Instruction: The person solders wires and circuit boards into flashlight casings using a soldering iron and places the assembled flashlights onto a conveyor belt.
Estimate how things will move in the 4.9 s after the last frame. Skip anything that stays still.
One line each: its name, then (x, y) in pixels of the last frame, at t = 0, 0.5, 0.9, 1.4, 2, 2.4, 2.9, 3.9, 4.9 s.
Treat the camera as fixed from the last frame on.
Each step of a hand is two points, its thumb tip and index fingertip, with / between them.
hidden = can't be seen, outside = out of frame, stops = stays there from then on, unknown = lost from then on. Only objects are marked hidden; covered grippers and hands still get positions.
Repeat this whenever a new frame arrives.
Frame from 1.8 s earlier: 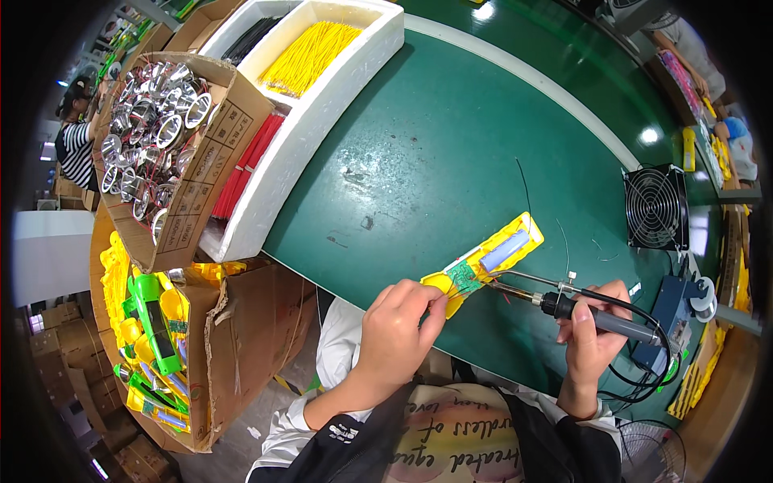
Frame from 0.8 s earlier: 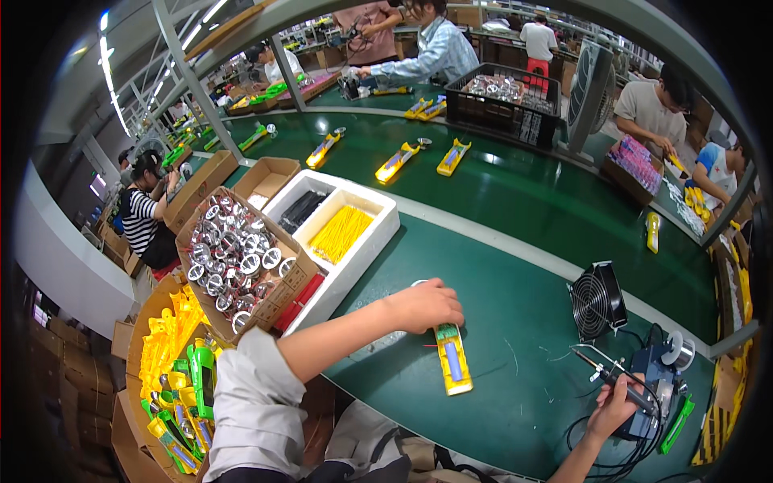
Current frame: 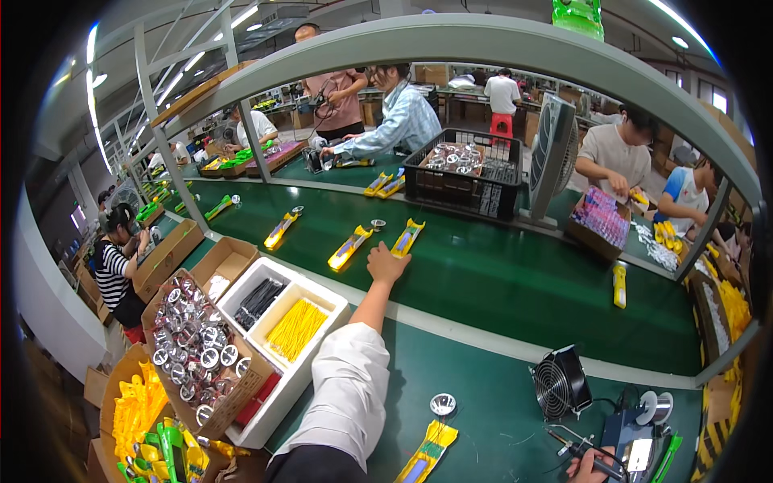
soldering iron with grey handle: (588, 458) (590, 456) (572, 458) (563, 456) (581, 454) (533, 467) (485, 471) (476, 474) (476, 475)
yellow flashlight casing with wired reflector: (429, 452) (429, 452) (429, 452) (429, 452) (399, 474) stops
yellow flashlight casing without reflector: (408, 238) (402, 289) (368, 392) (358, 399) stops
left hand: (405, 256)/(387, 249) (394, 315)/(378, 300) (354, 419)/(339, 399) (421, 472)/(404, 447) (390, 480)/(393, 467) (398, 480)/(398, 474) stops
right hand: (589, 448)/(590, 451) (590, 448)/(598, 442) (578, 450)/(580, 453) (568, 446)/(571, 449) (587, 448)/(588, 449) (541, 459)/(550, 459) (480, 466)/(492, 465) (471, 471)/(482, 469) (471, 472)/(483, 470)

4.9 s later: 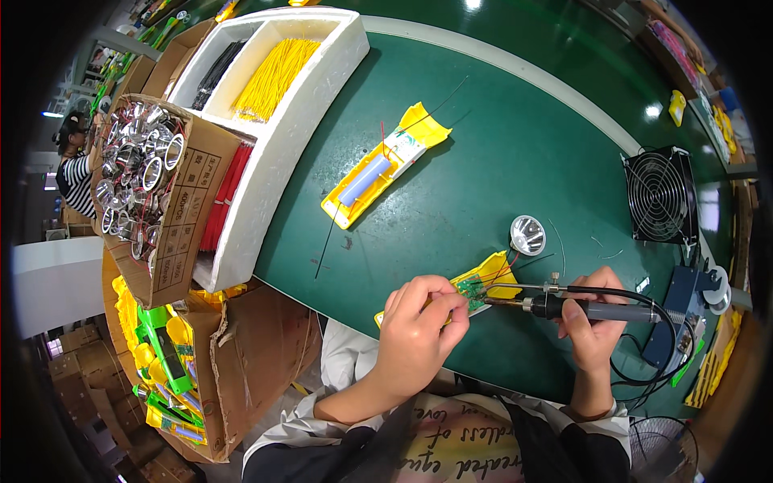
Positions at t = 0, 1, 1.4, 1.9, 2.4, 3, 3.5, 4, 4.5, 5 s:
soldering iron with grey handle: (572, 309) (570, 310) (570, 311) (574, 314) (610, 308) (612, 315) (631, 352) (635, 359) (632, 358) (600, 358)
yellow flashlight casing with wired reflector: (454, 293) (453, 293) (453, 292) (452, 292) (455, 295) (454, 293) (450, 302) (433, 311) stops
left hand: (456, 309)/(456, 302) (459, 311)/(455, 304) (455, 307)/(455, 302) (456, 307)/(454, 302) (453, 307)/(451, 301) (448, 303)/(447, 297) (445, 310)/(447, 306) (373, 347)/(392, 334) (406, 338)/(416, 328) (431, 339)/(429, 334)
right hand: (567, 303)/(581, 301) (565, 306)/(579, 303) (565, 306)/(578, 304) (574, 310)/(586, 306) (617, 302)/(626, 301) (617, 310)/(625, 309) (637, 346)/(640, 349) (641, 351)/(643, 354) (639, 354)/(642, 348) (610, 356)/(615, 343)

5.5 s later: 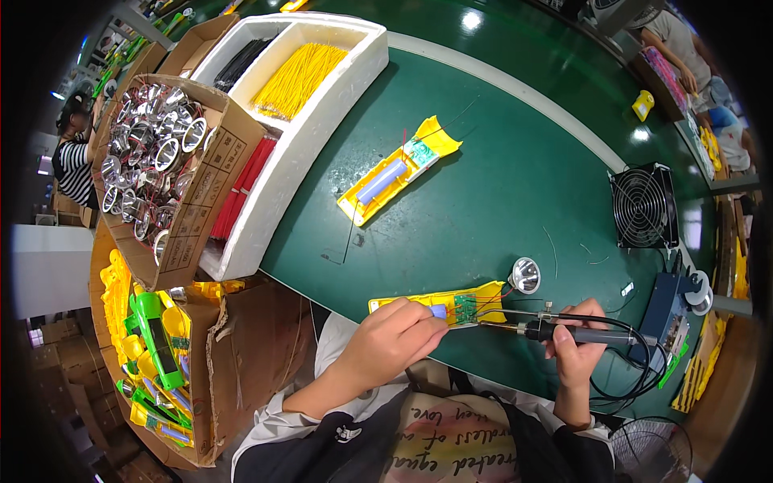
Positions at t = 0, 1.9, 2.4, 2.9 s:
soldering iron with grey handle: (562, 332) (559, 330) (559, 331) (586, 327)
right hand: (557, 326)/(568, 324) (556, 323)/(567, 321) (557, 324)/(568, 322) (595, 321)/(600, 317)

